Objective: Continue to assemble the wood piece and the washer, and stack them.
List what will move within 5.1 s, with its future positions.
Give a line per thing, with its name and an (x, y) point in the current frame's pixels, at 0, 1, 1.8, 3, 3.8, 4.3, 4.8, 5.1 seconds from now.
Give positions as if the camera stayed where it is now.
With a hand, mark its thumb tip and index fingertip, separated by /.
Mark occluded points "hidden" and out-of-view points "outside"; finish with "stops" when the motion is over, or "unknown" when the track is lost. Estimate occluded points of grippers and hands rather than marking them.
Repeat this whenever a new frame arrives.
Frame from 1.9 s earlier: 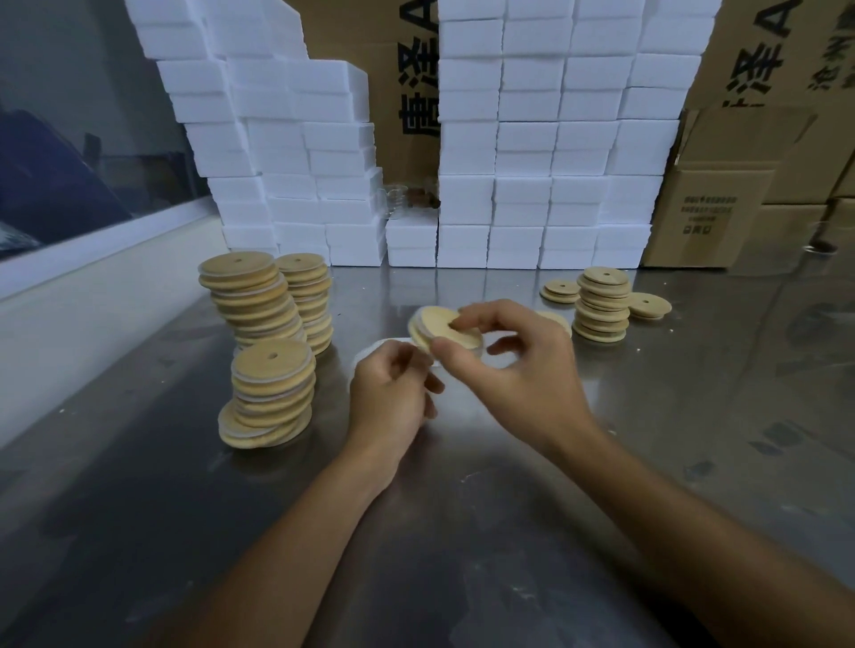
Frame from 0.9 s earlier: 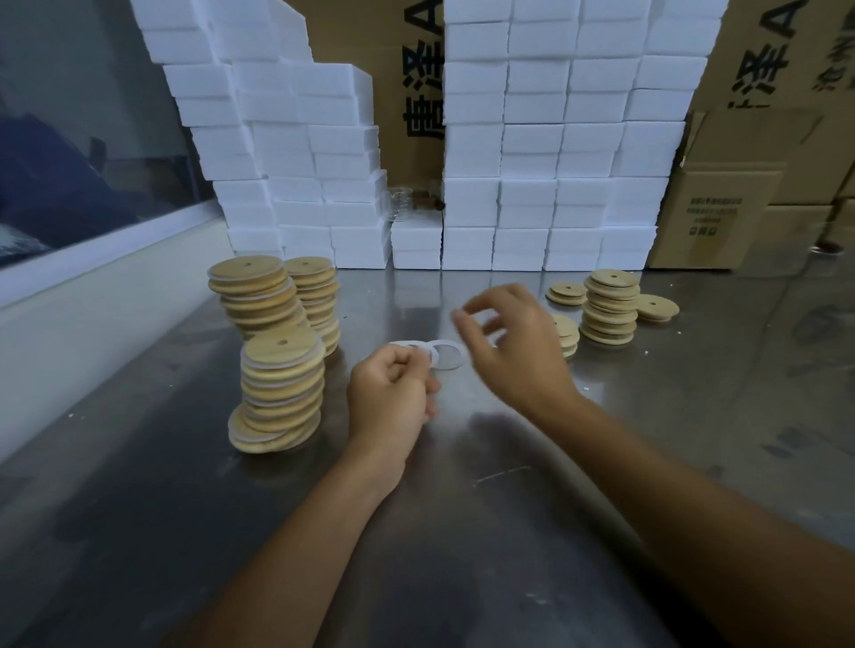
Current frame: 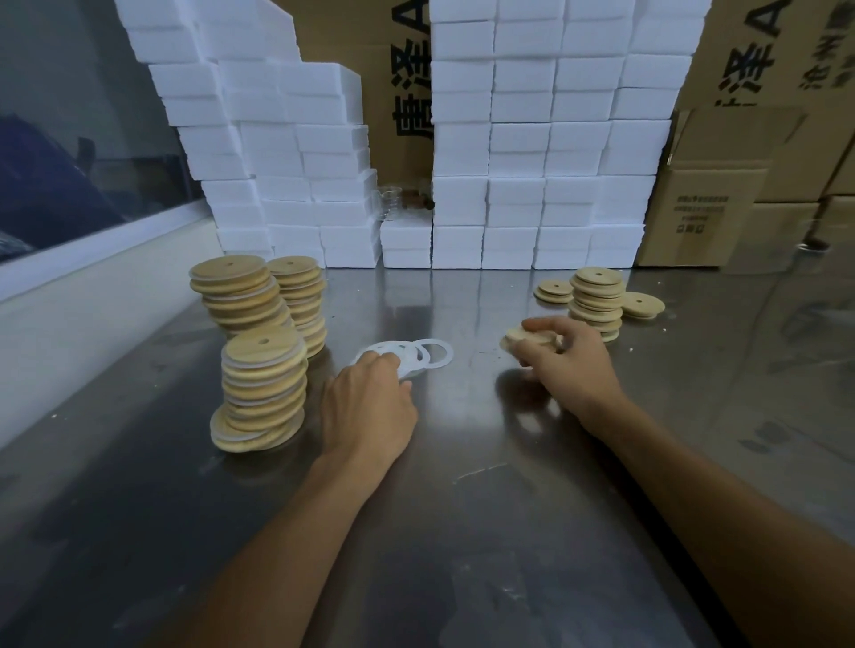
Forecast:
round wooden lid: (530, 341) (503, 365) (472, 378) (456, 380) (454, 383) (455, 382) (459, 380) (462, 382)
translucent white ring washer: hidden (400, 380) (466, 386) (454, 383) (451, 386) (451, 384) (456, 384) (457, 388)
left hand: (405, 374)/(396, 363) (379, 368)/(385, 366) (443, 357)/(444, 366) (418, 362)/(423, 371) (432, 364)/(436, 365) (418, 368)/(423, 373) (434, 371)/(434, 372) (442, 376)/(438, 368)
right hand: (510, 341)/(520, 324) (496, 356)/(502, 337) (473, 342)/(467, 361) (470, 355)/(471, 362) (458, 365)/(455, 360) (464, 358)/(472, 365) (469, 359)/(471, 365) (465, 347)/(475, 363)

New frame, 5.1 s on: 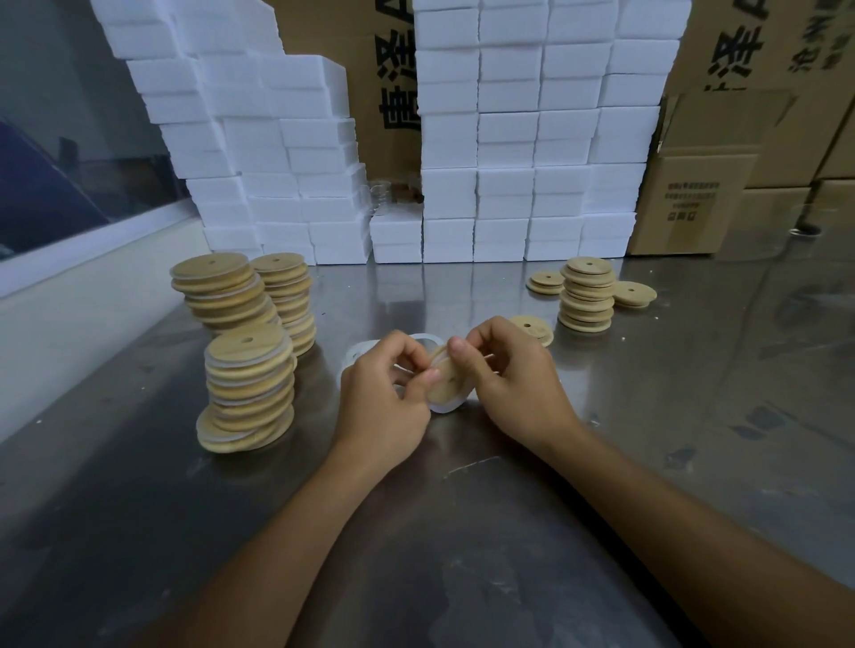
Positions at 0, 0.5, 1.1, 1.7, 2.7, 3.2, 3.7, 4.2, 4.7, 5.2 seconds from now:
left hand: (432, 371)/(427, 362) (430, 371)/(426, 363) (433, 377)/(421, 371) (445, 380)/(427, 381) (444, 369)/(426, 372) (450, 375)/(434, 366) (455, 385)/(432, 380) (451, 381)/(431, 375) (446, 371)/(434, 365) (449, 375)/(433, 374)

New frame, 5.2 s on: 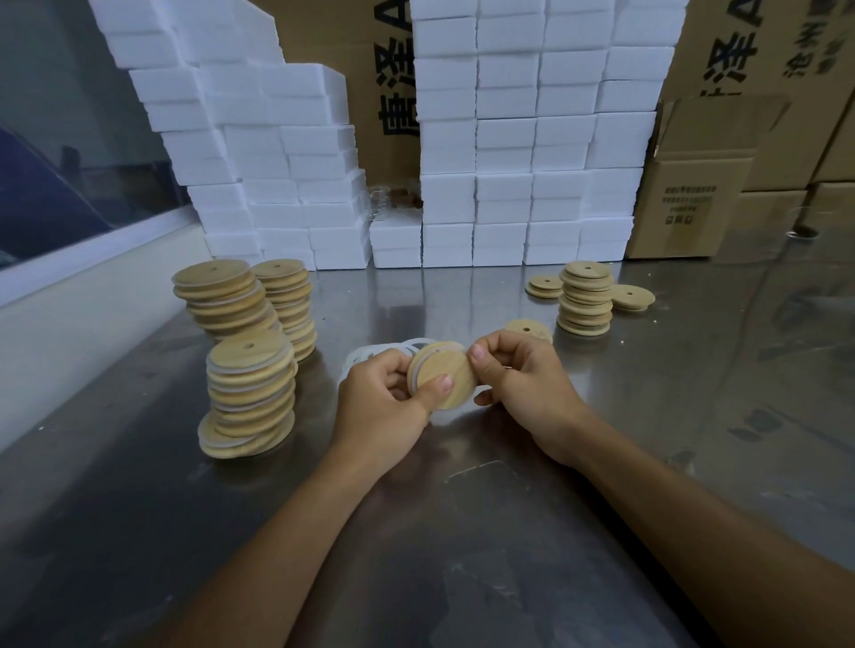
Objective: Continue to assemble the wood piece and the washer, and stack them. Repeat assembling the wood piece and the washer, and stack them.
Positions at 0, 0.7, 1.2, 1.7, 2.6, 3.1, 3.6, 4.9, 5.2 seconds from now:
round wooden lid: (442, 375) (451, 378) (438, 374) (446, 380) (432, 352) (245, 321) (240, 340) stops
translucent white ring washer: (442, 375) (451, 378) (438, 374) (446, 380) (432, 352) (245, 323) (240, 342) stops
round wooden lid: (528, 330) (528, 330) (528, 330) (528, 330) (528, 330) (528, 330) (528, 330) (515, 360) (455, 381)
translucent white ring washer: hidden hidden hidden hidden hidden hidden hidden (461, 384) (441, 374)
left hand: (449, 380)/(433, 378) (429, 371)/(425, 385) (406, 367)/(405, 379) (418, 367)/(412, 373) (370, 342)/(381, 355) unknown
right hand: (466, 349)/(465, 363) (454, 360)/(458, 356) (447, 365)/(454, 353) (455, 357)/(459, 357) (421, 372)/(436, 337) (234, 344)/(244, 309) (449, 343)/(459, 317) (486, 315)/(508, 347) (457, 341)/(446, 358)

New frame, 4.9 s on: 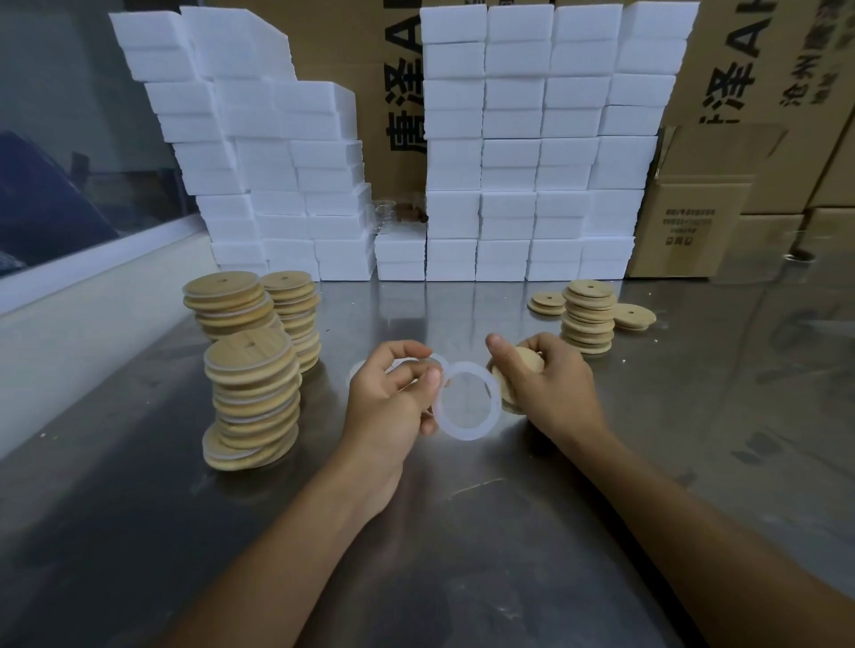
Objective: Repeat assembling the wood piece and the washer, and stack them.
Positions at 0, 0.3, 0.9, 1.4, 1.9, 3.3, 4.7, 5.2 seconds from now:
round wooden lid: (520, 378) (460, 398) (464, 429) (456, 400) (441, 391) stops
translucent white ring washer: (466, 401) (445, 390) (444, 392) (452, 395) (440, 391) (439, 397) stops
left hand: (433, 372)/(430, 360) (405, 371)/(401, 364) (442, 385)/(431, 383) (429, 384)/(428, 377) (417, 375)/(418, 382) (418, 385)/(411, 386) (431, 389)/(414, 392) (430, 391)/(412, 393)
right hand: (492, 333)/(512, 364) (462, 357)/(451, 374) (446, 361)/(446, 382) (460, 356)/(458, 363) (450, 362)/(453, 372) (455, 367)/(463, 383) (447, 361)/(465, 382) (454, 361)/(465, 384)

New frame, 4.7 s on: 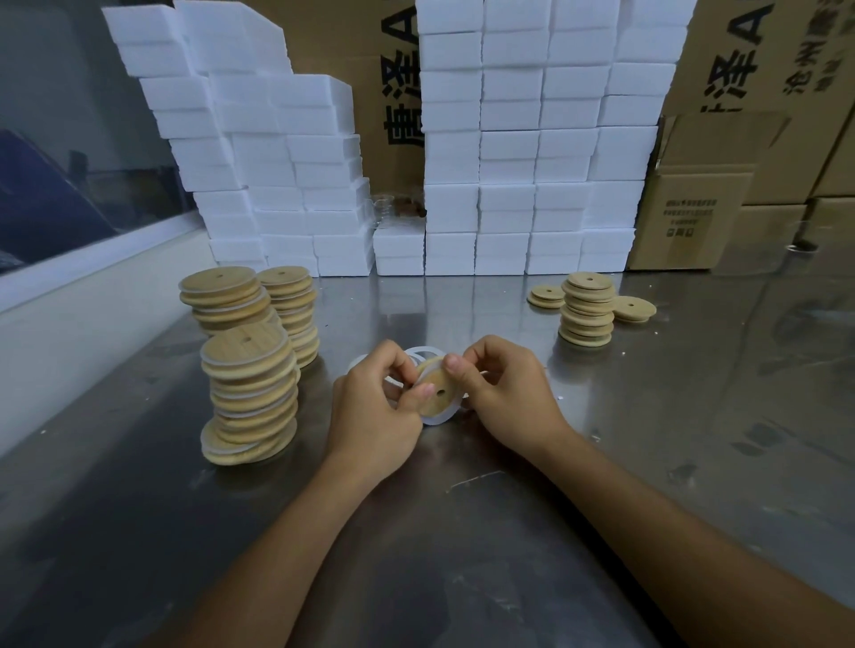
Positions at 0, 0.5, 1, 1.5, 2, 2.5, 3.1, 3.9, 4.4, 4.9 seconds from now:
left hand: (429, 383)/(411, 385) (428, 385)/(409, 386) (426, 385)/(406, 387) (427, 389)/(405, 383) (433, 396)/(419, 388) (431, 397)/(416, 390) (436, 394)/(420, 387) stops
right hand: (445, 354)/(462, 375) (452, 354)/(463, 377) (459, 360)/(463, 379) (453, 359)/(457, 376) (454, 357)/(463, 377) (456, 356)/(463, 378) (465, 355)/(467, 376) (448, 353)/(452, 377) stops

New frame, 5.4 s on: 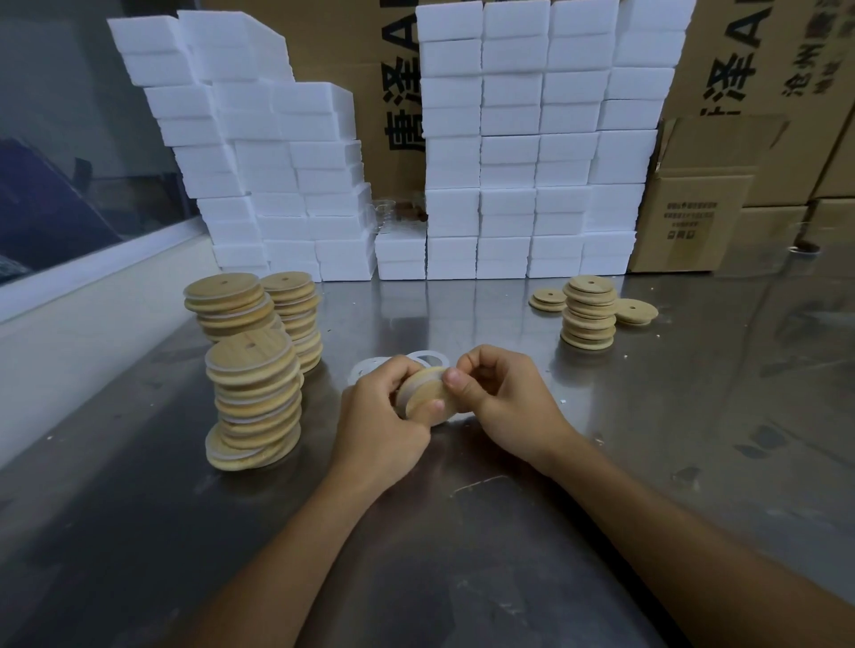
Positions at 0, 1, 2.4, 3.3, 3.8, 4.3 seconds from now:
round wooden lid: (427, 397) (424, 395) (434, 385) (441, 383) (431, 355) (428, 351)
translucent white ring washer: (427, 397) (424, 395) (434, 387) (441, 384) (431, 355) (428, 351)
left hand: (448, 400)/(432, 386) (437, 398)/(425, 382) (429, 374)/(408, 398) (420, 385)/(411, 384) (413, 367)/(411, 371) (413, 364)/(417, 365)
right hand: (445, 372)/(452, 384) (443, 383)/(447, 381) (439, 393)/(462, 384) (441, 368)/(459, 365) (436, 358)/(459, 345) (441, 355)/(458, 365)

